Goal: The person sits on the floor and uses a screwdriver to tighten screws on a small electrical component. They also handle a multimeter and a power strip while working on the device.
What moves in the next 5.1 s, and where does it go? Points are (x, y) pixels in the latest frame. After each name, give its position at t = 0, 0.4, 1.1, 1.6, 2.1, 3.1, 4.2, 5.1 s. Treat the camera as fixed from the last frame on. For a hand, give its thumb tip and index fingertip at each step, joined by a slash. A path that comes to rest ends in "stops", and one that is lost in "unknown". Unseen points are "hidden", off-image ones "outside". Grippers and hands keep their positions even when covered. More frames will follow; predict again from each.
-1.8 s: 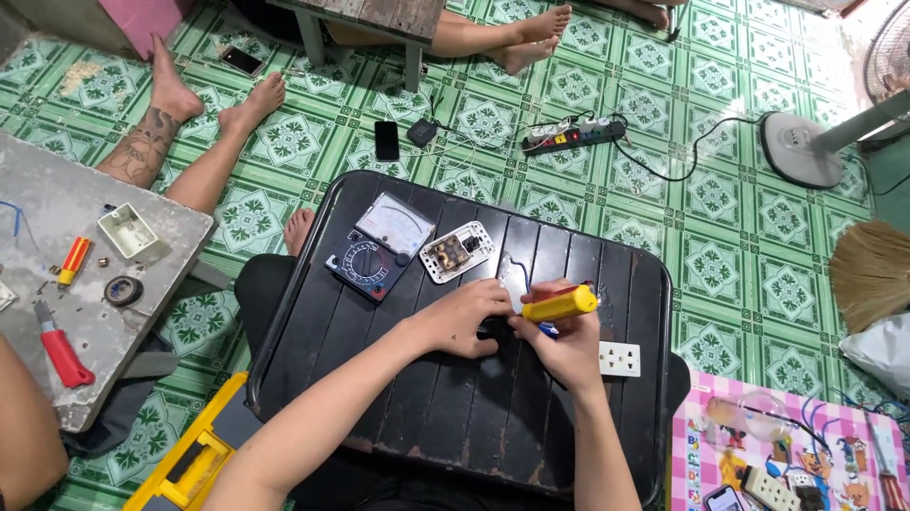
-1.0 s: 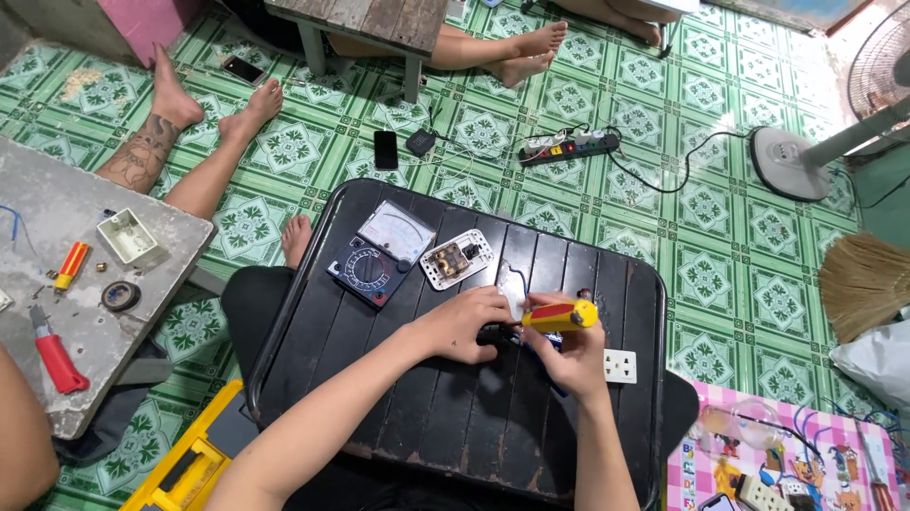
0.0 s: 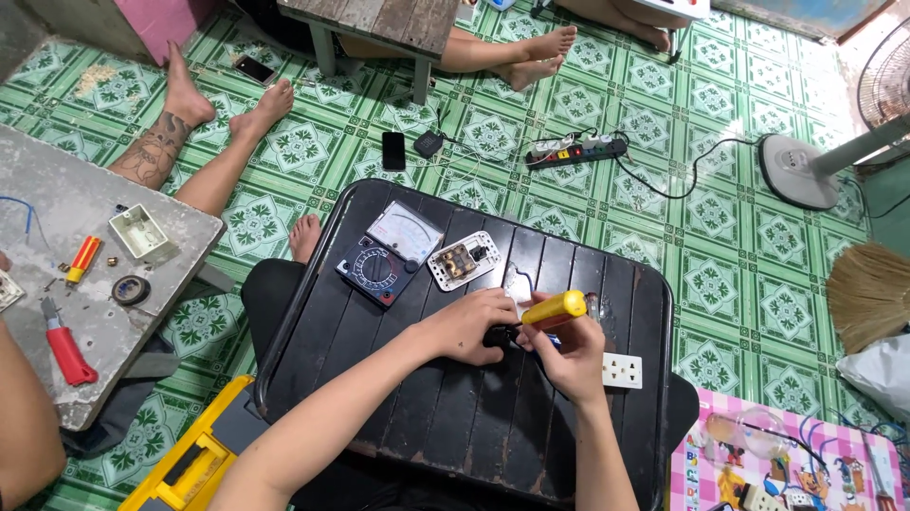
yellow and red screwdriver: (550, 311) (555, 308) (548, 317) (553, 316) (556, 314) (565, 304) (478, 412) (470, 408)
left hand: (496, 350)/(518, 332) (498, 353)/(517, 331) (496, 352)/(514, 333) (497, 350)/(513, 333) (497, 353)/(516, 332) (503, 355)/(516, 334) (500, 343)/(516, 318) (519, 341)/(511, 334)
right hand: (524, 330)/(536, 297) (528, 329)/(541, 297) (522, 332)/(540, 302) (524, 332)/(539, 305) (527, 331)/(542, 300) (532, 322)/(549, 290) (489, 429)/(482, 404) (531, 354)/(533, 348)

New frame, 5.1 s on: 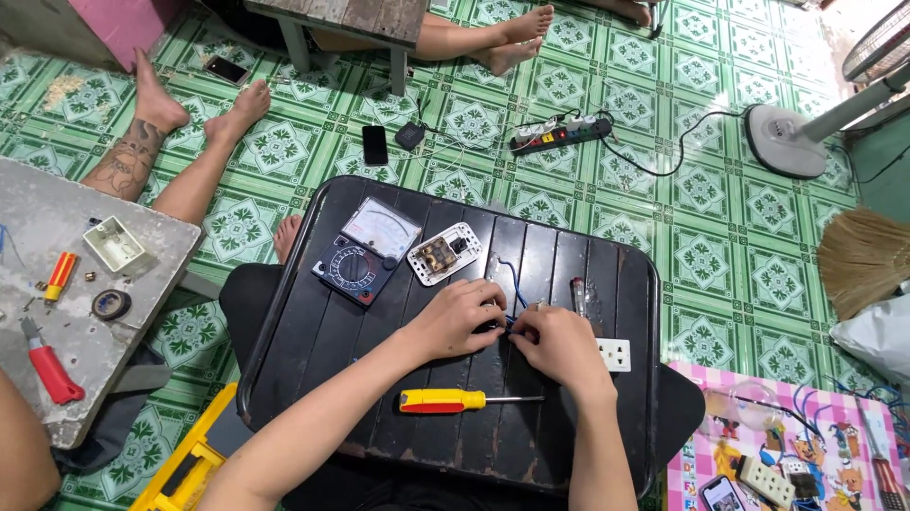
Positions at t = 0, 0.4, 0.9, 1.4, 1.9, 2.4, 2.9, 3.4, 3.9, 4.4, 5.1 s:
yellow and red screwdriver: (458, 402) (458, 402) (458, 402) (458, 402) (451, 402) (570, 288) (532, 297) (535, 288) (540, 289) (535, 294) (544, 319)
right hand: (517, 343)/(518, 336) (521, 346)/(520, 340) (520, 345)/(521, 340) (509, 347)/(517, 338) (467, 418)/(459, 391) (541, 308)/(552, 281) (511, 316)/(530, 282) (506, 313)/(531, 271) (513, 311)/(536, 273) (519, 319)/(532, 271) (516, 342)/(517, 298)

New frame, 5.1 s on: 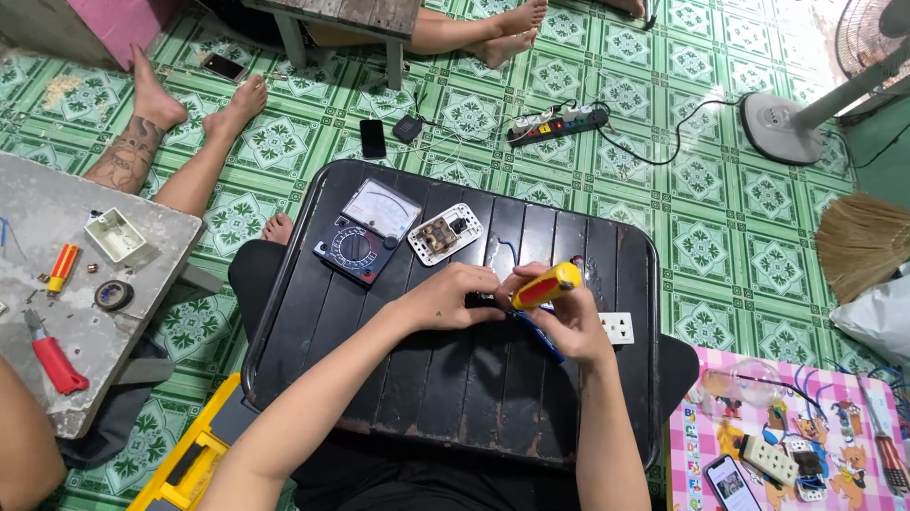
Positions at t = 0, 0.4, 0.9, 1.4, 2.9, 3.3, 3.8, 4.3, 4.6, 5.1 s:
yellow and red screwdriver: (543, 288) (544, 288) (529, 276) (545, 280) (524, 269) (525, 272) (528, 272) (484, 360) (466, 361) (469, 354)
left hand: (507, 316)/(501, 310) (499, 327)/(499, 308) (497, 325)/(498, 308) (496, 326)/(495, 310) (499, 328)/(490, 306) (496, 326)/(490, 307) (497, 327)/(492, 306) (484, 312)/(494, 290) (482, 313)/(496, 287) (488, 318)/(506, 285)
right hand: (516, 312)/(515, 268) (524, 313)/(526, 276) (511, 318)/(520, 260) (509, 316)/(511, 271) (501, 309)/(497, 280) (506, 308)/(503, 283) (507, 304)/(510, 267) (510, 383)/(487, 363) (496, 377)/(483, 357) (517, 314)/(514, 308)

